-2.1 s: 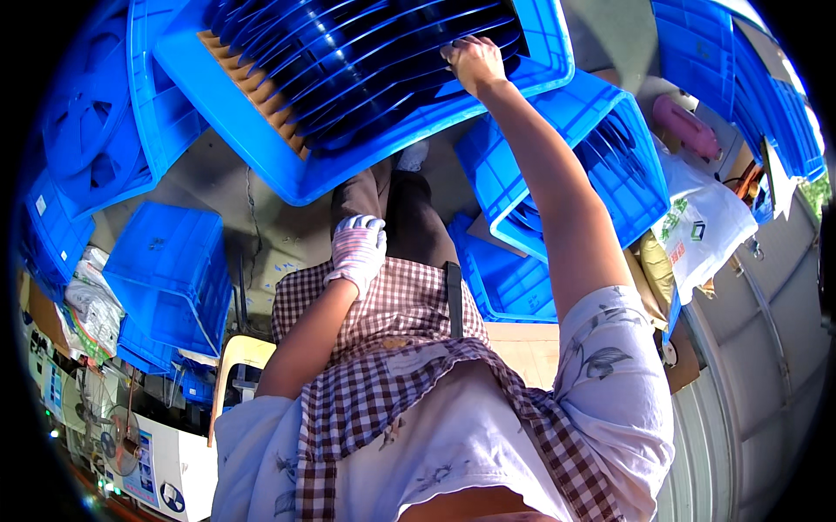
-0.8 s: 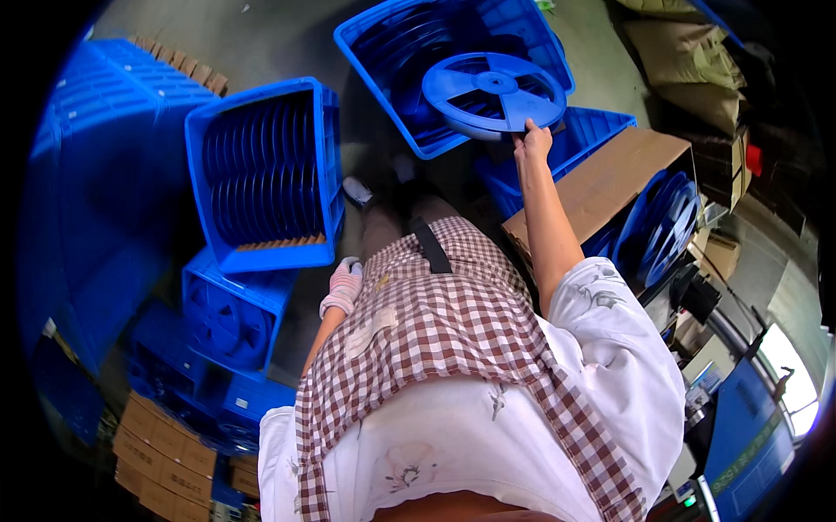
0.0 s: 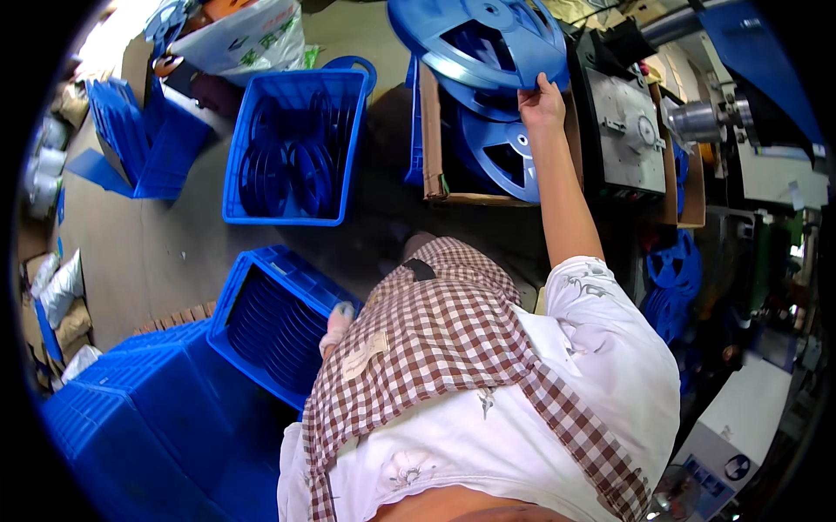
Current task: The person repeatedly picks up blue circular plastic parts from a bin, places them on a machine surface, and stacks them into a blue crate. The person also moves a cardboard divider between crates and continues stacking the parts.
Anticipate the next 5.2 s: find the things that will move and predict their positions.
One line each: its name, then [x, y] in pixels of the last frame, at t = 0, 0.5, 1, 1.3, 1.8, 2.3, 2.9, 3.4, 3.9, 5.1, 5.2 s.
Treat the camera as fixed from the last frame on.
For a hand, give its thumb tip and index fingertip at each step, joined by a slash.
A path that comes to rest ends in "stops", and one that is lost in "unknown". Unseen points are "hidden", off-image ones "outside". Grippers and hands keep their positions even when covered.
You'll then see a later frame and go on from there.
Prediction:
blue plastic reel half: [481, 26] [538, 23] [552, 24] [562, 25] [579, 28] stops
blue plastic reel half: [512, 147] [512, 147] [512, 147] [512, 147] [482, 122] [444, 152] [511, 131] [462, 118] [514, 116] [651, 245] [651, 244]
blue plastic reel half: hidden hidden hidden hidden [706, 160] [672, 124] [681, 122] [720, 159] [713, 215] [652, 236] [652, 235]
left hand: [350, 306]/[350, 304] [369, 311]/[366, 311] [461, 218]/[457, 210] [534, 173]/[528, 153] [481, 143]/[456, 118] [452, 169]/[421, 159] [502, 160]/[498, 152] [415, 129]/[428, 103] [477, 125]/[474, 91] [660, 253]/[667, 230] [661, 252]/[667, 230]
right hand: [541, 73]/[542, 68] [539, 61]/[538, 58] [575, 93]/[564, 91] [603, 193]/[595, 191] [683, 198]/[679, 194] [664, 140]/[673, 142] [675, 166]/[670, 175] [716, 170]/[711, 168] [711, 227]/[699, 211] [665, 237]/[664, 205] [665, 236]/[663, 204]

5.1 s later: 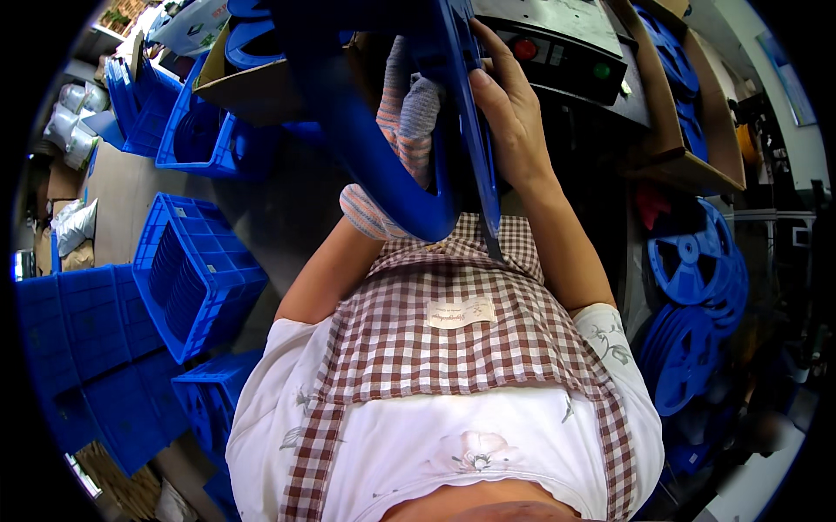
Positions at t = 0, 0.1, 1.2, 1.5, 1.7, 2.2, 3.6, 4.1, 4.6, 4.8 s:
blue plastic reel half: [381, 85] [387, 84] outside outside outside stops
blue plastic reel half: [470, 104] [475, 103] outside outside outside stops
left hand: [440, 105]/[435, 42] [445, 104]/[438, 42] outside outside outside [432, 39]/outside outside outside unknown
right hand: [475, 77]/[476, 29] [479, 77]/[480, 31] outside outside outside [611, 80]/[635, 66] [489, 191]/[484, 189] [525, 197]/[520, 196] [557, 150]/[551, 147] [601, 56]/[595, 53]

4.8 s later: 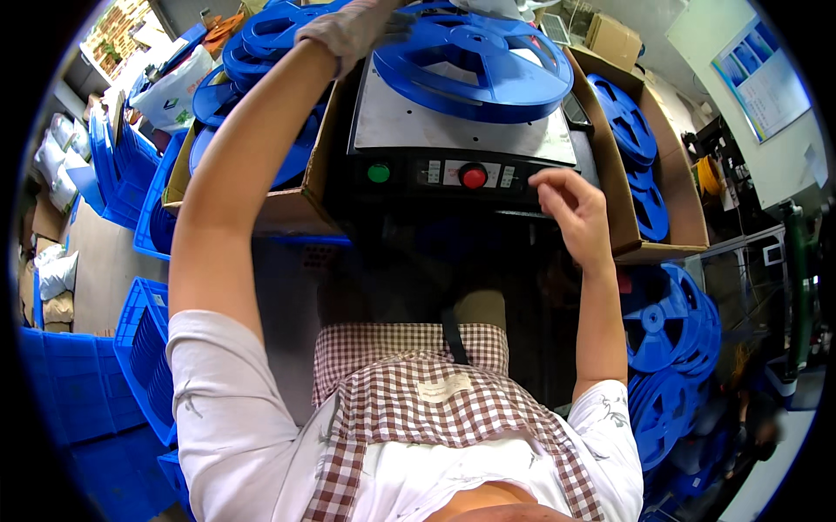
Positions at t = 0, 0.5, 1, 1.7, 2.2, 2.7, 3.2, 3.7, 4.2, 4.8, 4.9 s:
blue plastic reel half: [472, 70] [472, 70] [455, 82] [329, 320] [225, 359] [226, 378] [290, 336] [271, 329] [287, 329] [316, 265] [315, 262]
blue plastic reel half: [474, 50] [474, 50] [454, 70] [317, 328] [214, 368] [209, 380] [278, 340] [260, 331] [276, 332] [308, 271] [306, 269]
left hand: outside/[412, 1] outside [294, 208]/[304, 182] [291, 356]/[277, 331] [132, 433]/[119, 422] [186, 474]/[190, 449] [276, 437]/[278, 431] [272, 417]/[276, 415] [262, 318]/[238, 329] [352, 362]/[340, 356] [356, 369]/[344, 358]
right hand: [541, 188]/[535, 184] [531, 94]/[526, 85] [470, 91]/[487, 50] [361, 345]/[316, 308] [263, 371]/[205, 325] [242, 386]/[205, 334] [291, 318]/[292, 341] [276, 316]/[280, 329] [290, 312]/[294, 328] [333, 276]/[340, 274] [330, 276]/[334, 274]

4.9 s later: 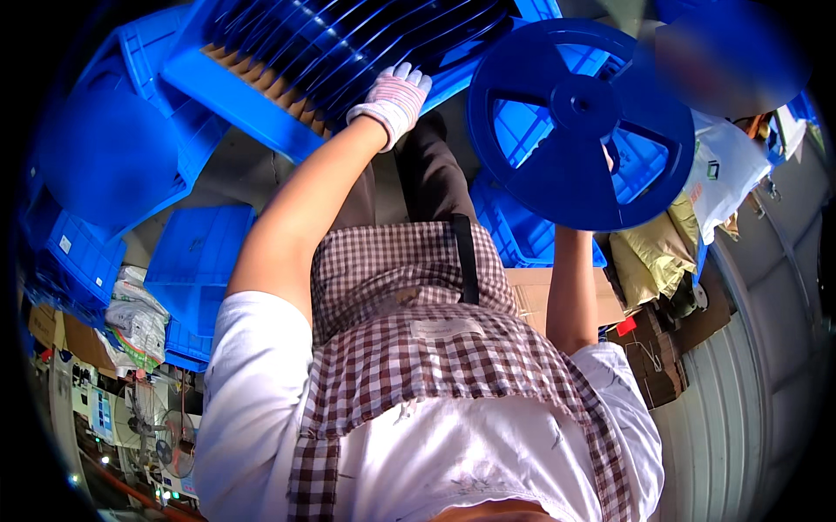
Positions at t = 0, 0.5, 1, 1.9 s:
left hand: [413, 97]/[424, 75] [384, 57]/[390, 49] [334, 52]/[341, 45] [425, 107]/[432, 89]
right hand: [567, 142]/[566, 144] [580, 156]/[574, 156] [571, 148]/[566, 147] [563, 139]/[553, 130]

